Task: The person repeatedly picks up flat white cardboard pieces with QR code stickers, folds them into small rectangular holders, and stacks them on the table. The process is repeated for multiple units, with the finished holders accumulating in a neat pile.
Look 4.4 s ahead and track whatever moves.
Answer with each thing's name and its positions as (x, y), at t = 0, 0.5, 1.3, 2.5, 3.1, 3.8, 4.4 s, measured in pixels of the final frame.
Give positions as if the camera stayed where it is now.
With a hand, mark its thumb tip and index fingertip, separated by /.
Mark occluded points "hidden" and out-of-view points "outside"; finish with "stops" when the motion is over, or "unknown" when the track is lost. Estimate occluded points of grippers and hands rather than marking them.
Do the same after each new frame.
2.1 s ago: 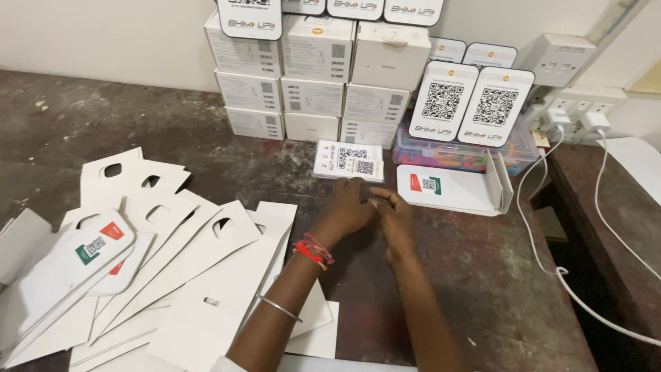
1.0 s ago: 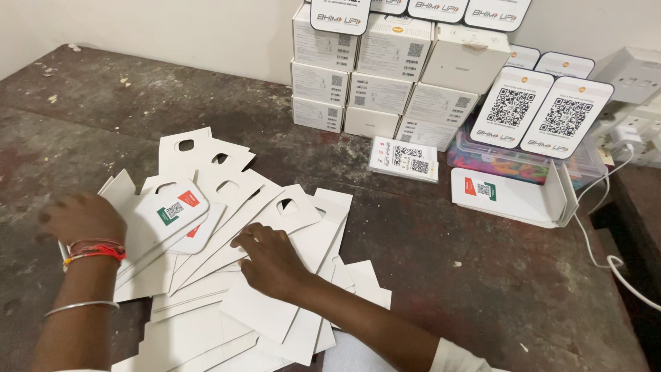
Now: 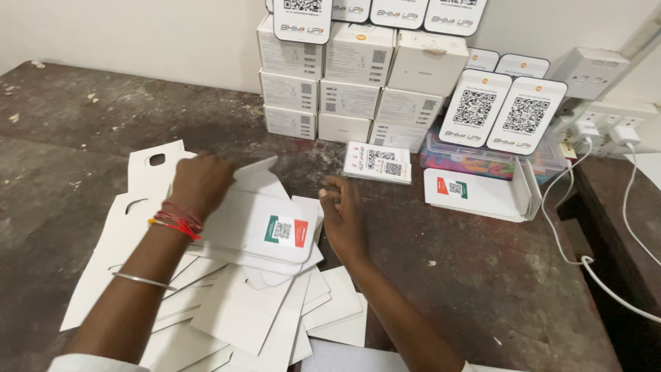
white L-shaped QR stand: (258, 222) (281, 225) (258, 231) (410, 176) (461, 193) (469, 194) (479, 188)
left hand: (232, 180)/(231, 174) (240, 179)/(247, 171) (224, 214)/(213, 202) (403, 206)/(389, 171) (435, 234)/(412, 210) (416, 221)/(412, 203) (439, 229)/(436, 203)
right hand: (323, 193)/(328, 181) (315, 241)/(322, 224) (291, 267)/(295, 243) (427, 188)/(430, 163) (498, 201)/(505, 201) (478, 204)/(478, 203) (450, 209)/(448, 213)

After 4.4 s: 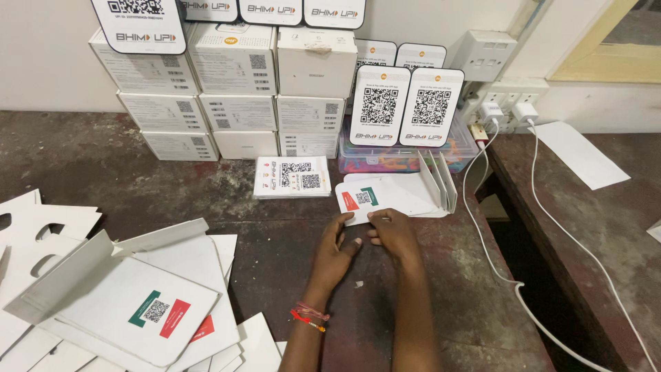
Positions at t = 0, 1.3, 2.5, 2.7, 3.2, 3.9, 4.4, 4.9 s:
white L-shaped QR stand: (387, 194) (400, 191) (389, 198) stops
white L-shaped QR stand: (128, 302) (128, 302) (128, 302) (104, 305) (133, 316) (189, 347) (218, 306) (289, 246)
left hand: (359, 243)/(352, 214) (375, 250)/(369, 218) (165, 247)/(137, 232) (141, 263)/(93, 253) (117, 285)/(95, 278) (166, 281)/(174, 268) (200, 262)/(190, 229) (245, 264)/(232, 237)
right hand: (370, 215)/(371, 218) (379, 213)/(383, 212) (210, 289)/(214, 268) (187, 324)/(187, 293) (187, 333)/(187, 299) (196, 300)/(216, 245) (250, 247)/(251, 236) (333, 207)/(344, 211)

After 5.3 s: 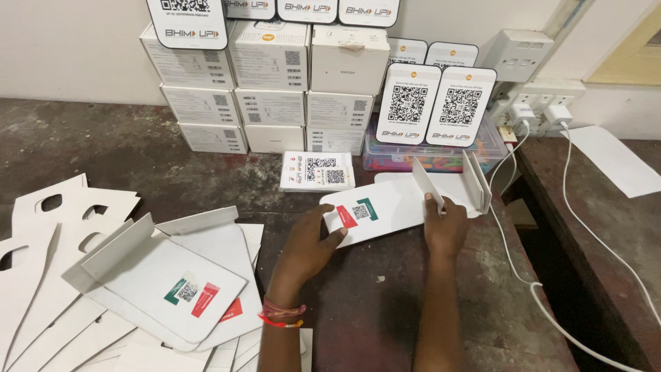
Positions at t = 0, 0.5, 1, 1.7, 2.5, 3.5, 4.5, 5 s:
white L-shaped QR stand: (380, 208) (407, 196) (416, 193) stops
white L-shaped QR stand: (160, 281) (160, 281) (160, 281) (160, 281) (160, 281) (149, 282) (216, 316) (243, 286)
left hand: (343, 232)/(329, 209) (382, 241)/(365, 221) (391, 240)/(377, 213) (397, 245)/(390, 210) (391, 247)/(392, 220) (186, 238)/(142, 222) (217, 239)/(217, 258) (245, 230)/(231, 221)
right hand: (427, 195)/(437, 201) (457, 195)/(473, 200) (446, 191)/(453, 186) (400, 207)/(405, 206) (393, 205)/(404, 201) (251, 259)/(254, 243) (240, 273)/(249, 231) (277, 236)/(279, 231)

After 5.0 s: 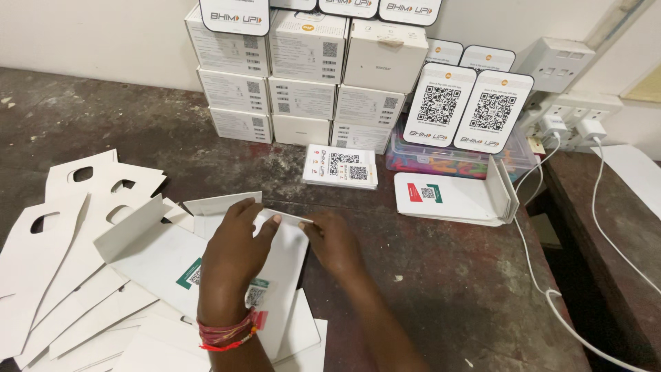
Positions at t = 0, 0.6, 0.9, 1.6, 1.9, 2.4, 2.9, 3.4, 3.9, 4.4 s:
white L-shaped QR stand: (268, 271) (343, 221) (395, 203) (427, 201) (432, 198) (444, 197) stops
left hand: (276, 216)/(261, 206) (294, 228)/(283, 200) (340, 223)/(322, 191) (386, 226)/(376, 204) (388, 227)/(379, 203) (415, 236)/(403, 206) (421, 243)/(413, 209) (418, 243)/(417, 217) (361, 203)/(362, 194) (216, 210)/(207, 195)
right hand: (303, 226)/(304, 222) (392, 195)/(394, 187) (450, 195)/(457, 190) (472, 201)/(482, 193) (443, 210)/(443, 216) (428, 212)/(433, 218) (432, 210)/(445, 213) (422, 210)/(432, 209) (365, 200)/(369, 187) (259, 255)/(260, 236)

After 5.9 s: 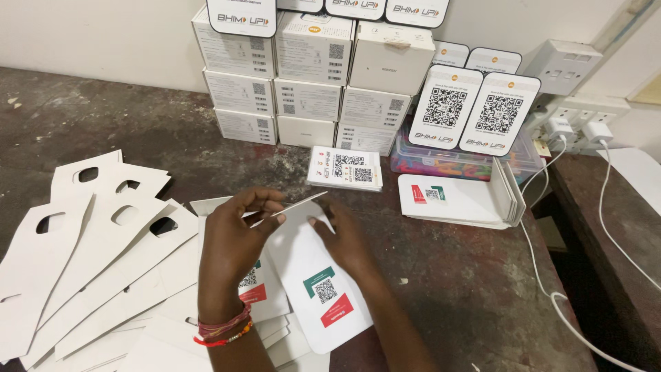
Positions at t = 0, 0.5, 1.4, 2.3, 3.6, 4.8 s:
white L-shaped QR stand: (315, 271) (361, 224) (442, 198) (451, 197) stops
white L-shaped QR stand: (246, 263) (246, 263) (246, 263) (246, 263) (246, 263) (276, 292)
left hand: (283, 217)/(278, 197) (345, 208)/(326, 172) (400, 225)/(391, 204) (420, 240)/(399, 199) (403, 229)/(394, 187) (305, 229)/(312, 210)
right hand: (311, 221)/(317, 200) (399, 197)/(392, 205) (476, 216)/(473, 213) (476, 219)/(474, 217) (424, 198)/(422, 187) (303, 224)/(301, 212)

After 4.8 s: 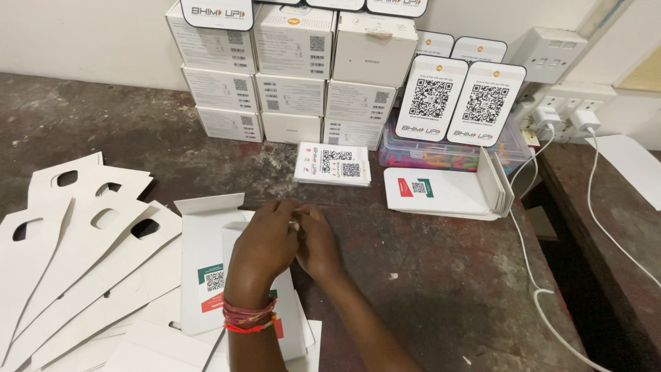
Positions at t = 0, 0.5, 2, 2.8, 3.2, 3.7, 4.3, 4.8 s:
white L-shaped QR stand: (260, 295) (304, 246) (419, 197) (439, 190) stops
white L-shaped QR stand: (207, 267) (207, 267) (207, 267) (207, 267) (207, 267) (207, 267) (206, 268) (221, 261)
left hand: (291, 228)/(297, 208) (295, 217)/(290, 192) (393, 231)/(382, 219) (407, 237)/(402, 209) (396, 238)/(402, 209) (350, 208)/(347, 185) (251, 202)/(236, 183) (255, 199)/(259, 189)
right hand: (290, 223)/(288, 210) (343, 203)/(347, 199) (465, 198)/(488, 190) (441, 194)/(444, 186) (406, 202)/(404, 195) (360, 204)/(360, 196) (285, 234)/(284, 224) (280, 238)/(283, 215)

